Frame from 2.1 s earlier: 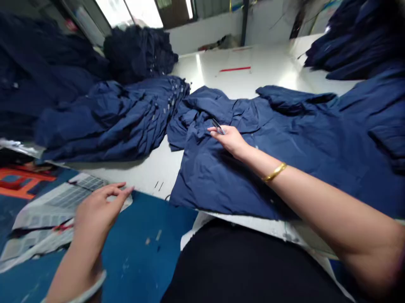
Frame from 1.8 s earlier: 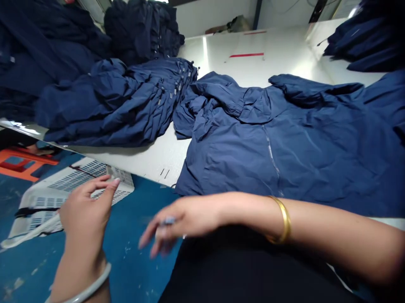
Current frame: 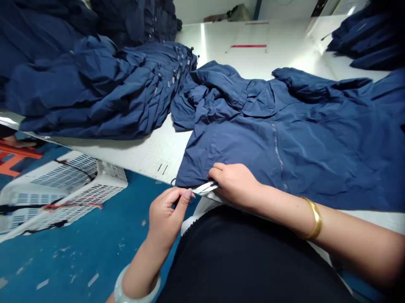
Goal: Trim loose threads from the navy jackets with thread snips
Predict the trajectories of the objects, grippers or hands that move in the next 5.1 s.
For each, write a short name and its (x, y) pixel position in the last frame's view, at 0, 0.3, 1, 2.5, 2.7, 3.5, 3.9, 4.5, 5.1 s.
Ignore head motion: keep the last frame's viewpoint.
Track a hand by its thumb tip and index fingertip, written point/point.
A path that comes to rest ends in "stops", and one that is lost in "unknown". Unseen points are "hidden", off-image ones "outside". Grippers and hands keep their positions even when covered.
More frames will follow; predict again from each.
metal thread snips: (206, 188) (215, 186) (228, 164) (228, 153) (230, 152) (229, 152) (229, 151) (231, 153) (232, 149)
navy zippered jacket: (276, 139) (275, 138) (278, 136) (278, 131) stops
left hand: (192, 192)/(195, 198) (196, 170)/(204, 174) (217, 162)/(212, 161) (217, 156)/(211, 149) (217, 155)/(212, 149) (216, 157)/(210, 145) (215, 159)/(211, 147) (209, 156)/(204, 144) (208, 157)/(204, 144)
right hand: (216, 185)/(212, 179) (213, 178)/(211, 175) (227, 157)/(220, 159) (234, 158)/(230, 151) (235, 158)/(230, 151) (236, 156)/(230, 150) (236, 157)/(230, 153) (238, 158)/(231, 150) (239, 155)/(232, 146)

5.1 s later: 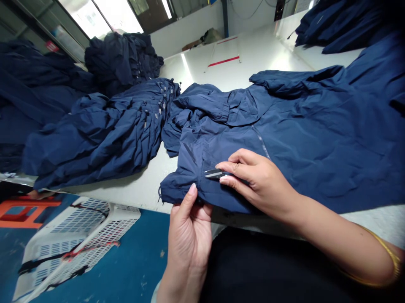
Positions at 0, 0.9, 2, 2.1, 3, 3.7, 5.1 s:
metal thread snips: (216, 173) (223, 178) (234, 172) (234, 171) (216, 197) (201, 245) (200, 192)
navy zippered jacket: (262, 141) (263, 143) (262, 143) (262, 143) (256, 147) (250, 153) (250, 150)
left hand: (196, 185)/(191, 172) (194, 186)/(192, 172) (194, 187)/(193, 174) (193, 189)/(193, 177) (200, 204)/(198, 197) (174, 215)/(181, 218) (184, 200)/(189, 207)
right hand: (223, 178)/(216, 169) (214, 186)/(213, 175) (217, 173)/(219, 179) (218, 173)/(219, 179) (211, 200)/(212, 207) (208, 236)/(206, 240) (202, 195)/(198, 198)

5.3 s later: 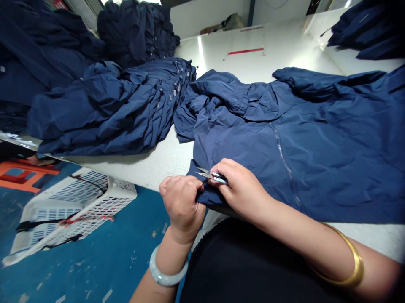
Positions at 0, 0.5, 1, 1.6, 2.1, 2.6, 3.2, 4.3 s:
metal thread snips: (213, 177) (225, 173) (224, 172) (223, 172) (229, 157) (214, 170) (234, 162) (230, 152)
left hand: (196, 185)/(202, 192) (194, 184)/(202, 190) (197, 186)/(200, 188) (203, 184)/(203, 185) (205, 185)/(202, 186) (204, 186)/(204, 186) (203, 184)/(201, 186) (216, 182)/(213, 181)
right hand: (216, 180)/(212, 183) (220, 175)/(218, 180) (224, 172)/(217, 176) (217, 174)/(214, 180) (219, 167)/(220, 172) (216, 175)/(211, 181) (223, 167)/(223, 173) (220, 157)/(221, 163)

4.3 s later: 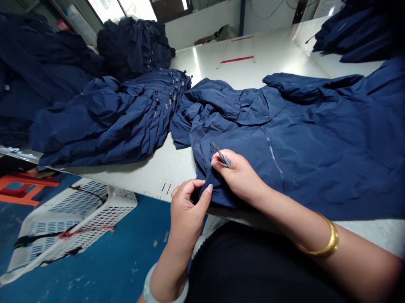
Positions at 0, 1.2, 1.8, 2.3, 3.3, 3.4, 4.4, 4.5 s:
metal thread snips: (222, 157) (206, 179) (204, 178) (203, 177) (214, 159) (209, 159) (210, 161) (213, 165)
navy zippered jacket: (270, 146) (270, 144) (272, 145) (272, 144) (272, 145) (272, 144) (269, 137) (270, 135)
left hand: (210, 186)/(208, 185) (206, 184)/(204, 180) (206, 182)/(202, 177) (206, 182)/(202, 178) (203, 179)/(201, 174) (204, 178)/(202, 172) (205, 172)/(205, 172) (205, 173)/(205, 172)
right hand: (213, 162)/(215, 168) (212, 183)/(211, 173) (210, 179)/(215, 182) (216, 180)/(215, 182) (210, 166)/(208, 165) (206, 167)/(203, 165) (217, 165)/(222, 162) (219, 168)/(229, 168)

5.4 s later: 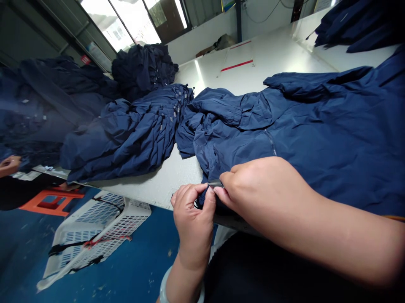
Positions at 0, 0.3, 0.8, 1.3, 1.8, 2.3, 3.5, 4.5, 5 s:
metal thread snips: (215, 184) (216, 184) (216, 185) (221, 196) (254, 204) (275, 217) (300, 172) (294, 160) (291, 154)
navy zippered jacket: (272, 146) (272, 146) (273, 146) (273, 147) (272, 148) (275, 151) (270, 142) (266, 141) (276, 135)
right hand: (225, 186)/(239, 196) (223, 184)/(238, 194) (228, 185)/(239, 196) (223, 198)/(227, 193) (273, 203)/(264, 203) (292, 211)/(284, 215) (287, 171)/(302, 182) unknown

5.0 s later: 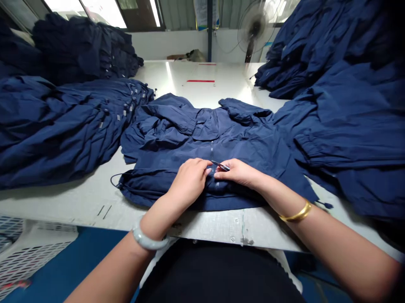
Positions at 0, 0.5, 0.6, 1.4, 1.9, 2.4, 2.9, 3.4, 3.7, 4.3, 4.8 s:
metal thread snips: (221, 166) (277, 182) (280, 177) (309, 167) (311, 170) (316, 184) (302, 180) (280, 195) (275, 193) (283, 183) (280, 184)
navy zippered jacket: (212, 150) (216, 156) (216, 155) (220, 148) (223, 144) (228, 148) (221, 146) (224, 149) stops
left hand: (207, 170)/(211, 167) (209, 165)/(203, 175) (206, 163)/(200, 172) (236, 163)/(226, 171) (236, 162)/(226, 168) (252, 189)/(254, 183) (246, 195)/(260, 174) (249, 195)/(261, 174) (257, 196)/(263, 175) (270, 187)/(268, 186) (271, 183)/(269, 184)
right hand: (214, 177)/(220, 177) (266, 187)/(266, 188) (270, 182)/(270, 182) (295, 174)/(297, 170) (305, 173)/(306, 179) (308, 180)/(300, 179) (296, 185)/(291, 171) (278, 196)/(277, 195) (277, 191)/(274, 193) (285, 183)/(277, 184) (276, 184)/(276, 185)

